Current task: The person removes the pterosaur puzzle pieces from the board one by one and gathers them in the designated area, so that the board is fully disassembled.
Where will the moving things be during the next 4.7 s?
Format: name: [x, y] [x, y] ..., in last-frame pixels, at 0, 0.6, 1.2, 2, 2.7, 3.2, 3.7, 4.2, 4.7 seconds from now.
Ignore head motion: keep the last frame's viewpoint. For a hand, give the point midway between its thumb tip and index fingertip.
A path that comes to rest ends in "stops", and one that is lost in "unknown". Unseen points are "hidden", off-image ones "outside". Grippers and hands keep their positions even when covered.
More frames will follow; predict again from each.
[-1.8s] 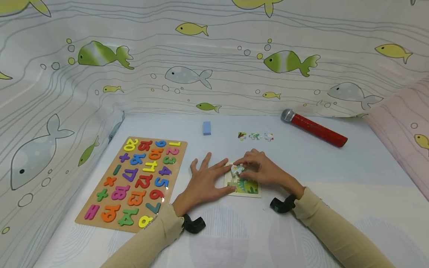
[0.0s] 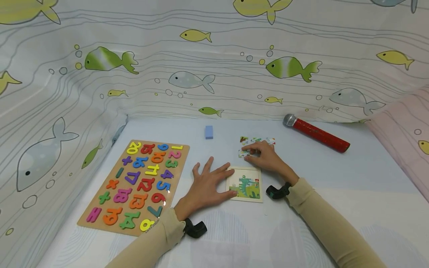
right hand: [241, 155] [240, 155] [242, 154] [243, 155] [243, 153] [242, 151] [243, 156] [244, 170] [241, 181]

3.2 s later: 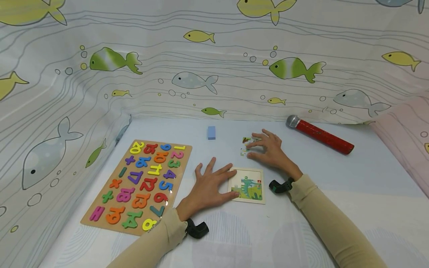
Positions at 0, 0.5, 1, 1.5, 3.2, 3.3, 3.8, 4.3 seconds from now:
right hand: [245, 152] [246, 156] [247, 170] [243, 182] stops

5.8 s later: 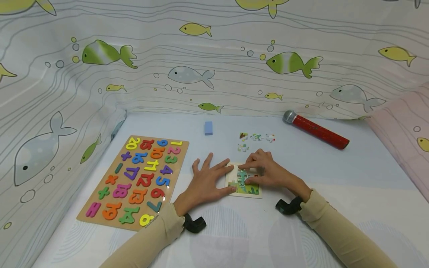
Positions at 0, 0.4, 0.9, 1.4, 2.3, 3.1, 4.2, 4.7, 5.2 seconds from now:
teal pterosaur-body puzzle piece: [243, 176] [243, 175] [246, 171] [251, 163] [258, 152] [258, 149] stops
right hand: [238, 177] [239, 176] [242, 172] [248, 162] [256, 151] stops

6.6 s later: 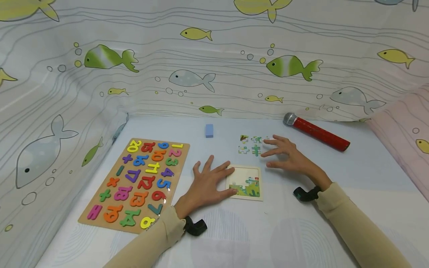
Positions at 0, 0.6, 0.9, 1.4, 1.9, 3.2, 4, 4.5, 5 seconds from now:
right hand: [261, 162] [261, 169] [255, 175] [249, 183] [249, 185] [249, 185] [249, 184] [249, 182] [254, 176]

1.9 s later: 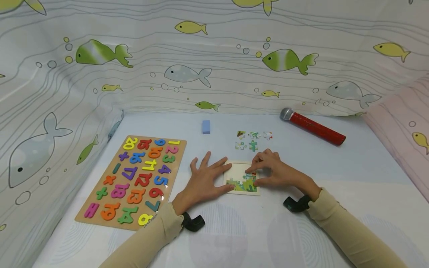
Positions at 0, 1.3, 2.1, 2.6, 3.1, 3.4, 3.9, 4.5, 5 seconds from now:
green puzzle piece with red spot: [251, 176] [251, 177] [251, 176] [250, 174] [253, 169] [256, 165] [261, 159] [266, 152] [266, 149]
right hand: [246, 180] [246, 181] [246, 180] [247, 177] [251, 172] [254, 168] [258, 162] [262, 153] [263, 151]

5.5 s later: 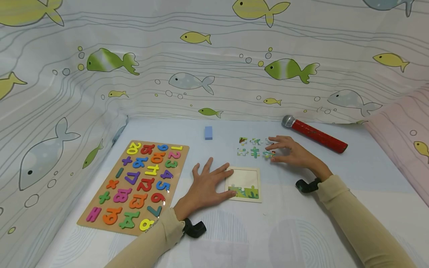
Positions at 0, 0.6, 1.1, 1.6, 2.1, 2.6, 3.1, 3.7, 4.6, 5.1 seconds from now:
right hand: [265, 156] [266, 154] [264, 154] [265, 154] [265, 154] [264, 153] [265, 152] [261, 156] [238, 183] [232, 190]

